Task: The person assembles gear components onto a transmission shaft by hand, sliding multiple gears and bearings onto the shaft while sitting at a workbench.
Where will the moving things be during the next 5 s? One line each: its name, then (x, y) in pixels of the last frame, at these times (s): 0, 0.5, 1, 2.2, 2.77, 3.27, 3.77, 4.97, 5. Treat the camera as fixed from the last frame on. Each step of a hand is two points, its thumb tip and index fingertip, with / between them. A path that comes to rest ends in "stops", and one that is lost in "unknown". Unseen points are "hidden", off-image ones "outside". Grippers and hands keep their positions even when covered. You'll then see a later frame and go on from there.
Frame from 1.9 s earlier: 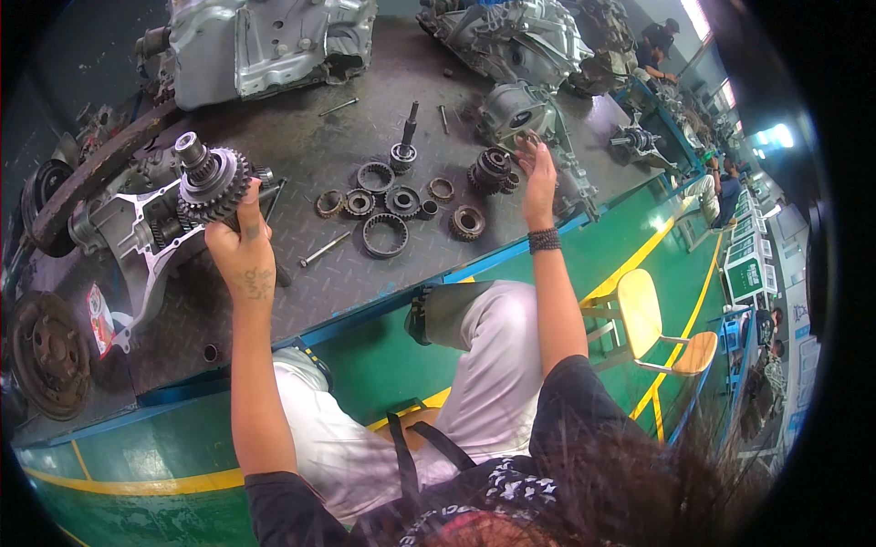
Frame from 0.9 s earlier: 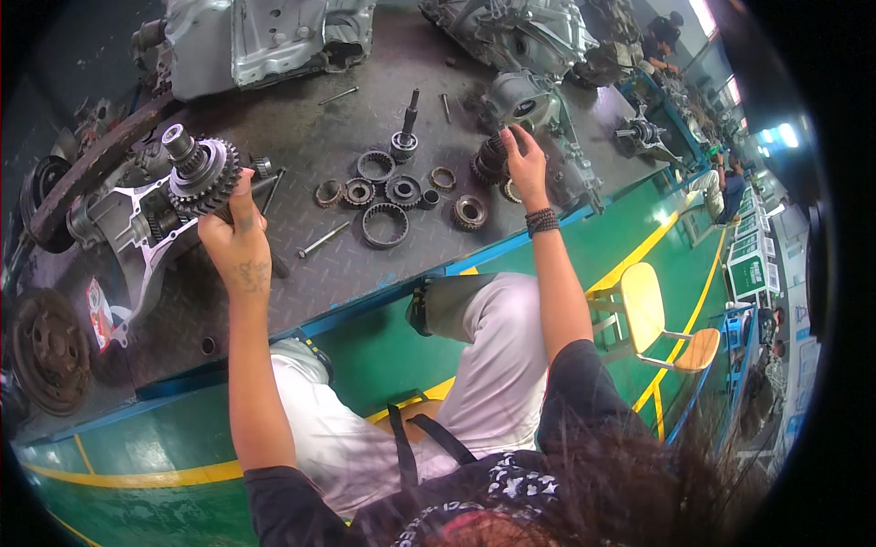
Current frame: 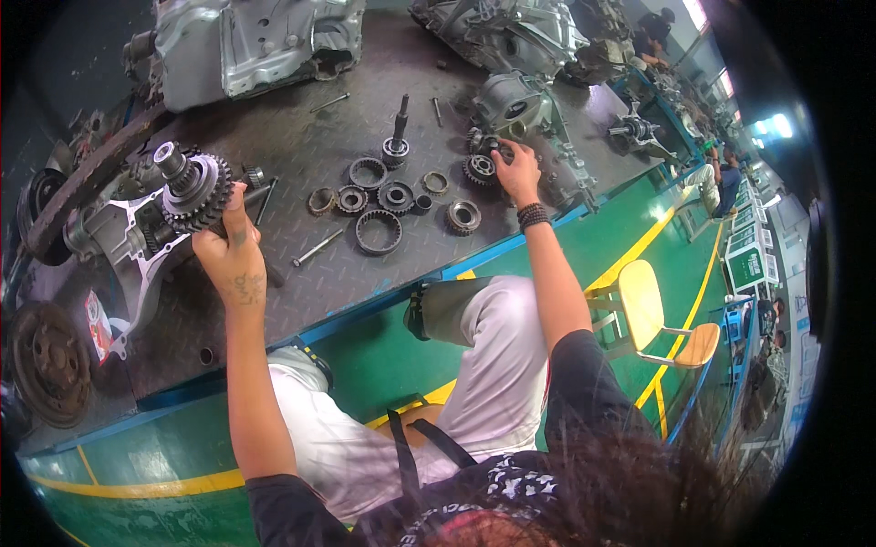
transmission shaft with large gear: (196, 190) (190, 191) (198, 186) (257, 167) (249, 171) (246, 170) (232, 175) (183, 201) (183, 202)
small shiny metal sleeve: hidden hidden (478, 141) hidden (426, 129) stops
steel spacer ring: hidden hidden hidden (204, 157) (220, 161) (218, 163) (205, 170) (430, 181) (430, 180)
left hand: (236, 182)/(248, 183) (228, 184)/(242, 183) (237, 181)/(251, 181) (275, 178)/(274, 180) (273, 175)/(267, 177) (268, 173)/(267, 177) (265, 181)/(259, 167) (220, 197)/(238, 200) (219, 198)/(237, 201)
right hand: (493, 149)/(501, 137) (482, 139)/(496, 138) (493, 134)/(499, 133) (228, 180)/(214, 124) (237, 184)/(225, 137) (236, 191)/(226, 129) (220, 198)/(213, 128) (426, 188)/(428, 165) (426, 187)/(427, 164)

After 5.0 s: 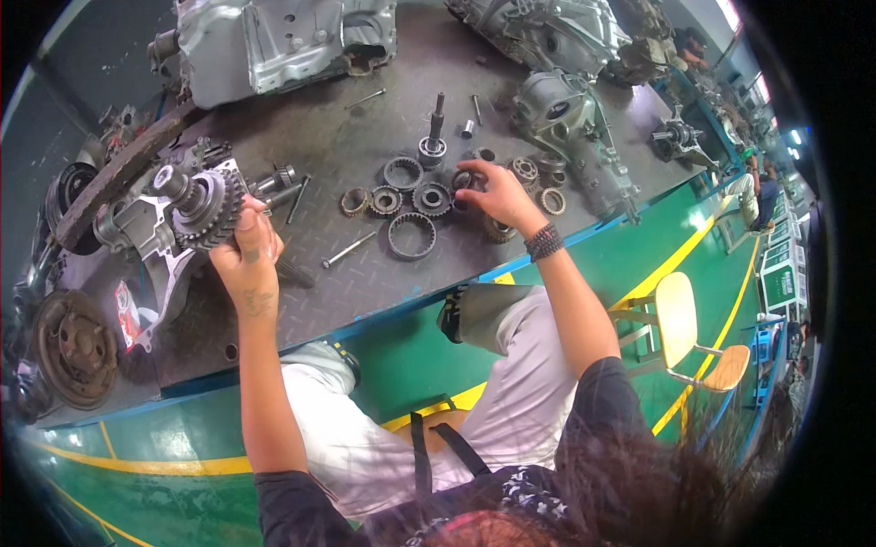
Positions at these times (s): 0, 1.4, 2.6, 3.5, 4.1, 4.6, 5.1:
transmission shaft with large gear: (205, 205) (199, 191) (230, 182) (201, 198) (188, 200) (179, 201) (186, 201)
dark thin steel ring: (501, 219) (501, 219) (501, 219) (501, 219) (498, 217) (519, 186) (520, 215)
left hand: (241, 202)/(262, 203) (249, 187)/(264, 193) (268, 186)/(279, 196) (237, 196)/(261, 197) (226, 202)/(254, 197) (220, 197)/(247, 197) (231, 201)/(257, 199)
right hand: (462, 189)/(464, 164) (459, 187)/(450, 165) (483, 99)/(469, 104) (498, 161)/(505, 160) (498, 238)/(494, 202) (512, 203)/(512, 170) (556, 178)/(556, 170)

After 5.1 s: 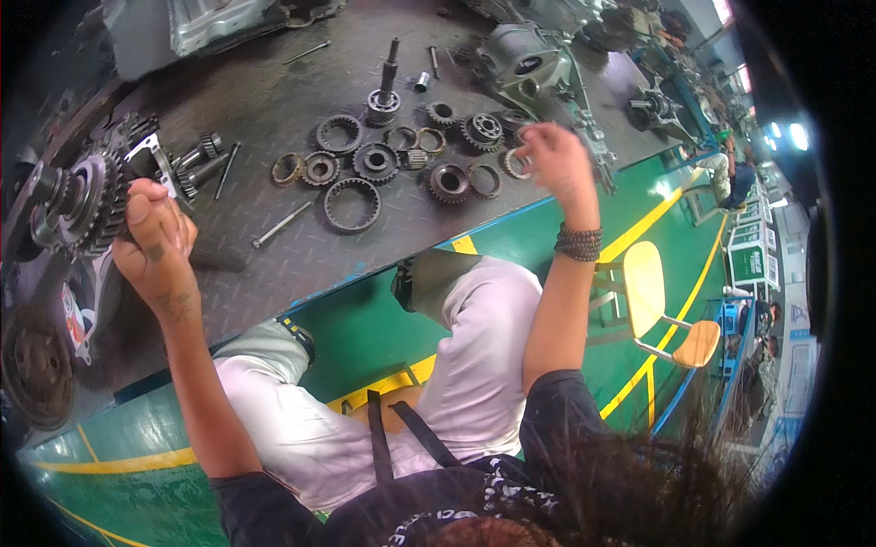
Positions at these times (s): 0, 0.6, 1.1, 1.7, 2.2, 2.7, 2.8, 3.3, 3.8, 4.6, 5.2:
transmission shaft with large gear: (86, 202) (83, 200) (82, 204) (88, 202) (90, 196) (107, 198) (102, 200) (110, 200) (117, 196) (122, 191) (112, 191)
thick dark helical gear: (482, 131) (482, 131) (482, 131) (481, 130) (487, 113) (486, 99) (480, 98) (477, 107) stops
small dark bearing: hidden hidden hidden hidden hidden hidden hidden hidden hidden (517, 113) (533, 135)
left hand: (132, 193)/(166, 184) (126, 191)/(161, 178) (121, 190)/(153, 183) (128, 186)/(158, 189) (129, 183)/(159, 186) (146, 184)/(173, 189) (143, 185)/(170, 188) (143, 186)/(171, 189) (159, 196)/(174, 187) (160, 180)/(179, 183) (152, 177)/(177, 183)
right hand: (526, 140)/(525, 131) (513, 171)/(539, 152) (531, 173)/(531, 161) (475, 141)/(479, 110) (489, 102)/(493, 102) (504, 74)/(495, 96) (503, 75)/(493, 102) (502, 94)/(505, 122) (506, 94)/(494, 96) (510, 105)/(514, 96) (527, 131)/(534, 117)

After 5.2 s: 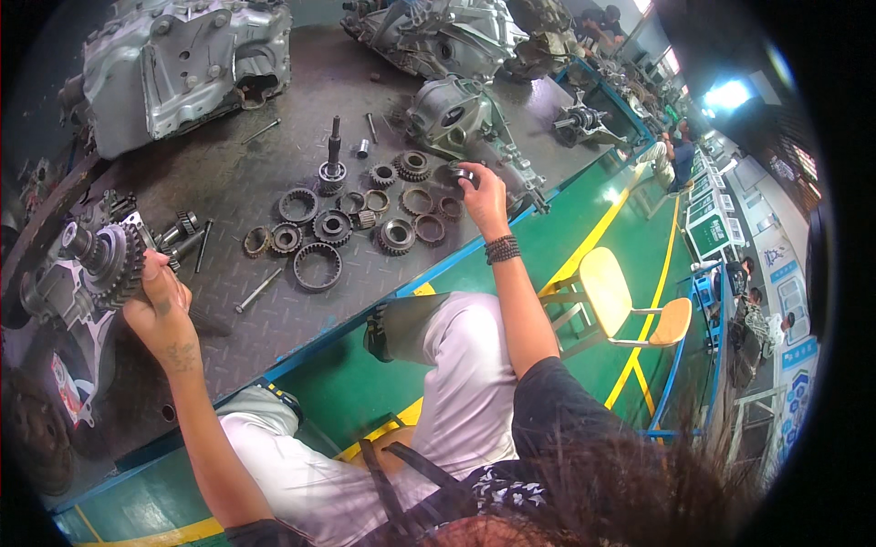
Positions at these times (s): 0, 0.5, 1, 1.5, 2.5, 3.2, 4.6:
transmission shaft with large gear: (111, 263) (111, 264) (114, 258) (117, 252) (167, 223) (161, 215) (156, 225)
small dark bearing: (465, 178) (450, 183) (441, 184) (430, 184) stops
steel spacer ring: (352, 202) (352, 202) (352, 202) (357, 190) (78, 279) hidden (90, 258)
left hand: (146, 251)/(166, 257) (146, 253)/(166, 258) (151, 250)/(169, 255) (151, 247)/(173, 255) (190, 231)/(195, 233) (197, 226)/(185, 214) (177, 233)/(178, 221)
right hand: (460, 175)/(464, 161) (449, 183)/(453, 163) (416, 174)/(416, 164) (364, 176)/(363, 172) (103, 205)/(90, 178) (124, 267)/(88, 202) (122, 262)/(123, 165)

